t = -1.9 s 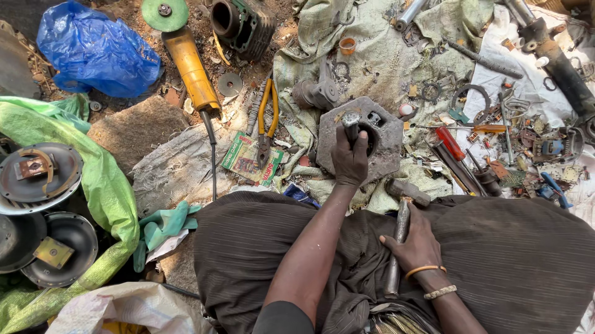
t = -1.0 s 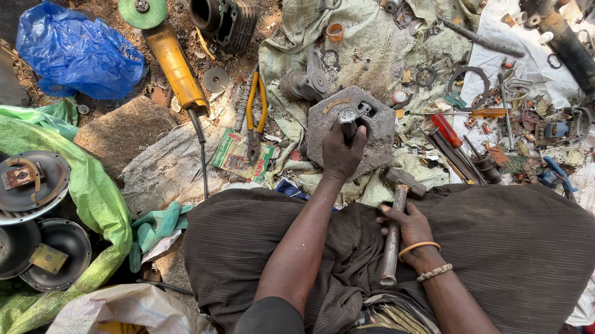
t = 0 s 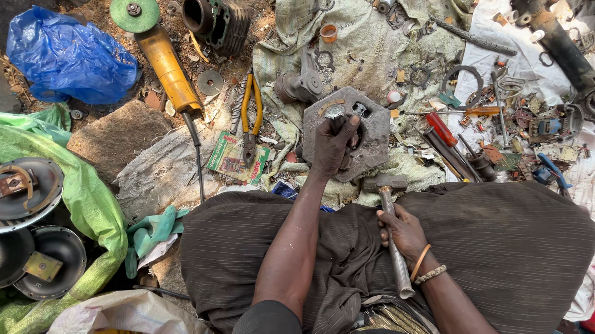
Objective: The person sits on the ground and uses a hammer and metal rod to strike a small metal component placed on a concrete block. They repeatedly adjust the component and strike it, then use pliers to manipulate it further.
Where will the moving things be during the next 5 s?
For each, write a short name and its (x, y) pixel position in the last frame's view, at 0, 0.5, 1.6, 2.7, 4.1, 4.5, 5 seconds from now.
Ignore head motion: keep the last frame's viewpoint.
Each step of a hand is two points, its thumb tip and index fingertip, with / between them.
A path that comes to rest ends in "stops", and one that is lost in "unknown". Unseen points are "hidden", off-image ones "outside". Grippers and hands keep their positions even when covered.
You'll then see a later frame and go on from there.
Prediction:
steel hammer with metal handle: (390, 218) (385, 221) (493, 173) (459, 217) (444, 190) (513, 219) (473, 202)
metal rod chisel with flattened head: (337, 124) (342, 131) (376, 140) (348, 130) (363, 140) stops
left hand: (354, 120)/(353, 132) (355, 129)/(342, 133) (384, 147)/(372, 135) (363, 132)/(353, 132) (372, 145)/(358, 145) stops
right hand: (379, 213)/(379, 206) (374, 216)/(374, 213) (489, 171)/(519, 142) (436, 233)/(459, 200) (432, 198)/(448, 169) (538, 186)/(537, 176) (519, 163)/(527, 159)

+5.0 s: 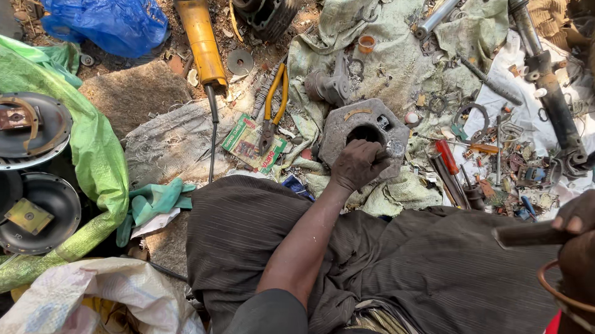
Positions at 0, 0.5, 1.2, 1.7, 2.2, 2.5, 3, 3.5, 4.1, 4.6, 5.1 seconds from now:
steel hammer with metal handle: (535, 234) (460, 204) (392, 228) stops
metal rod chisel with flattened head: (382, 154) (347, 122) (351, 154) (359, 160) (365, 162) (318, 129) (333, 125) (342, 121) (372, 134) (374, 140) (376, 143)
small transformer with copper coil: hidden hidden (380, 171) (396, 179) (382, 190) (371, 201) (374, 189) (361, 169) hidden hidden hidden
left hand: (389, 162)/(377, 155) (366, 126)/(365, 133) (371, 186)/(367, 160) (379, 186)/(388, 152) (393, 178)/(381, 170) (352, 132)/(346, 148) (352, 133)/(347, 136) (356, 133)/(350, 131) (381, 149)/(375, 138) (382, 151)/(378, 134) (376, 146)/(378, 134)
right hand: (546, 206)/(551, 203) (435, 212)/(440, 216) (381, 213)/(406, 195) (384, 189)/(397, 168) (393, 191)/(381, 172) (377, 209)/(375, 182) (370, 197)/(373, 177) (349, 171)/(370, 163) (372, 210)/(386, 202) (377, 219)/(399, 206) (390, 146)/(390, 128)

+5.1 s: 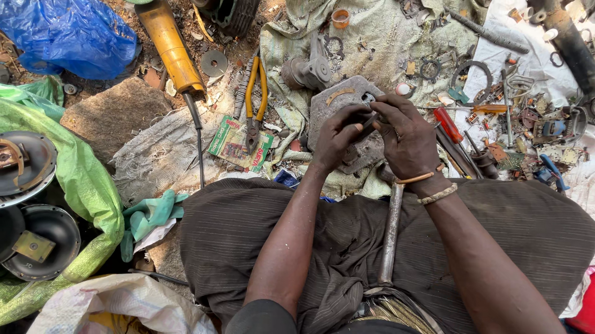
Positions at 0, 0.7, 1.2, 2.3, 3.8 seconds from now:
steel hammer with metal handle: (394, 208) (394, 208) (403, 202) (540, 119) (407, 209)
metal rod chisel with flattened head: (365, 121) (375, 123) (378, 124) (378, 130) (331, 105)
left hand: (363, 124)/(367, 110) (379, 128)/(366, 127) (380, 133)/(368, 120) (386, 136)/(370, 128) (348, 112)/(341, 111)
right hand: (376, 122)/(373, 103) (391, 147)/(416, 133) (399, 194)/(423, 177) (492, 149)/(518, 104) (387, 202)/(413, 179)

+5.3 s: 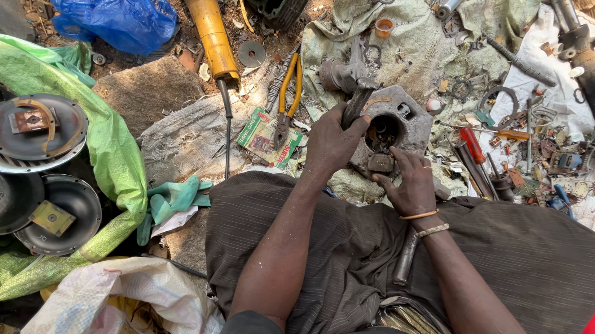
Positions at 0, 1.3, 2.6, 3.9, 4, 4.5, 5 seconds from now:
metal rod chisel with flattened head: (354, 106) (398, 144) (336, 100) (368, 103) (370, 104) (397, 125) (398, 132)
small transformer with copper coil: (380, 162) (430, 155) (401, 184) (373, 159) (373, 161) hidden hidden
left hand: (366, 119)/(356, 123) (424, 159)/(406, 154) (360, 108)/(347, 106) (382, 110)/(378, 102) (385, 114)/(379, 106) (410, 136)/(408, 126) (404, 149)/(398, 122)
right hand: (369, 177)/(394, 148) (397, 166)/(438, 133) (375, 201)/(394, 167) (372, 180)/(382, 160) (357, 179)/(385, 158) (389, 206)/(405, 190) (410, 181)/(443, 161)

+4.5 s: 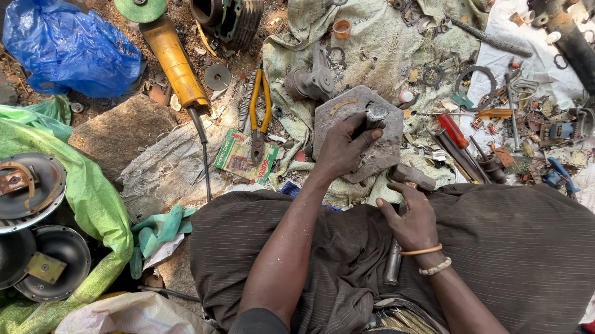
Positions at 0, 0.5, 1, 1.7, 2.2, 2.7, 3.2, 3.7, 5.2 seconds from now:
steel hammer with metal handle: (403, 213) (403, 213) (403, 213) (483, 189) (502, 143) (565, 125) (507, 142) (452, 214) (561, 167)
metal rod chisel with flattened head: (368, 122) (378, 129) (379, 134) (378, 134) (375, 135) (377, 132) (366, 136) (353, 119) (382, 137)
left hand: (381, 132)/(380, 122) (381, 145)/(372, 118) (382, 143)/(368, 140) (387, 139)/(371, 136) (388, 138)/(372, 133) (387, 136)/(373, 137) (374, 134)/(369, 131) (370, 125)/(370, 132) (385, 149)/(376, 131)
right hand: (378, 203)/(392, 184) (389, 177)/(421, 151) (386, 142)/(398, 115) (474, 200)/(478, 185) (478, 171)/(487, 162) (519, 160)/(531, 164) (474, 172)/(494, 164) (428, 219)/(432, 217) (550, 147)/(551, 142)

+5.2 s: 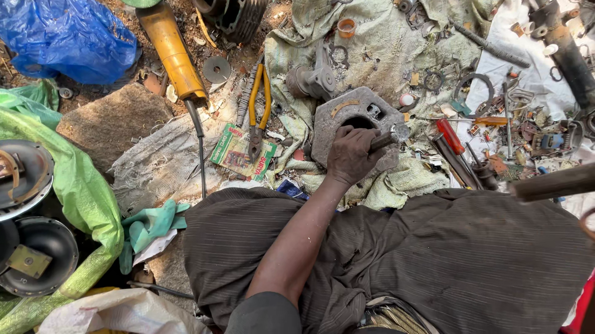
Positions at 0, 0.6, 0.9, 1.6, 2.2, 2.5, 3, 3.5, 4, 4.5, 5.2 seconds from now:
steel hammer with metal handle: (562, 182) (517, 204) (495, 224) (490, 158) (403, 235) (400, 241) (403, 291) stops
metal rod chisel with flattened head: (383, 141) (359, 126) (370, 134) (377, 146) (321, 115) (270, 142) stops
small transformer with copper coil: hidden hidden hidden hidden (347, 153) (350, 152) (393, 185) (402, 195) (386, 215) (420, 209) (391, 170)
left hand: (383, 152)/(375, 133) (379, 128)/(375, 136) (386, 141)/(376, 149) (383, 143)/(380, 131) (323, 120)/(311, 110) (354, 145)/(340, 116) (392, 214)/(398, 171) (404, 186)/(401, 179) (356, 152)/(344, 135) (399, 251)/(429, 179) (396, 196)/(385, 153)
right hand: (550, 161)/(550, 155) (471, 223)/(481, 221) (452, 238)/(456, 236) (443, 187)/(463, 190) (381, 217)/(381, 217) (380, 219)/(395, 198) (392, 195)/(390, 178) (382, 208)/(397, 177) (364, 241)/(381, 192) (453, 226)/(409, 188) (415, 189)/(408, 167)

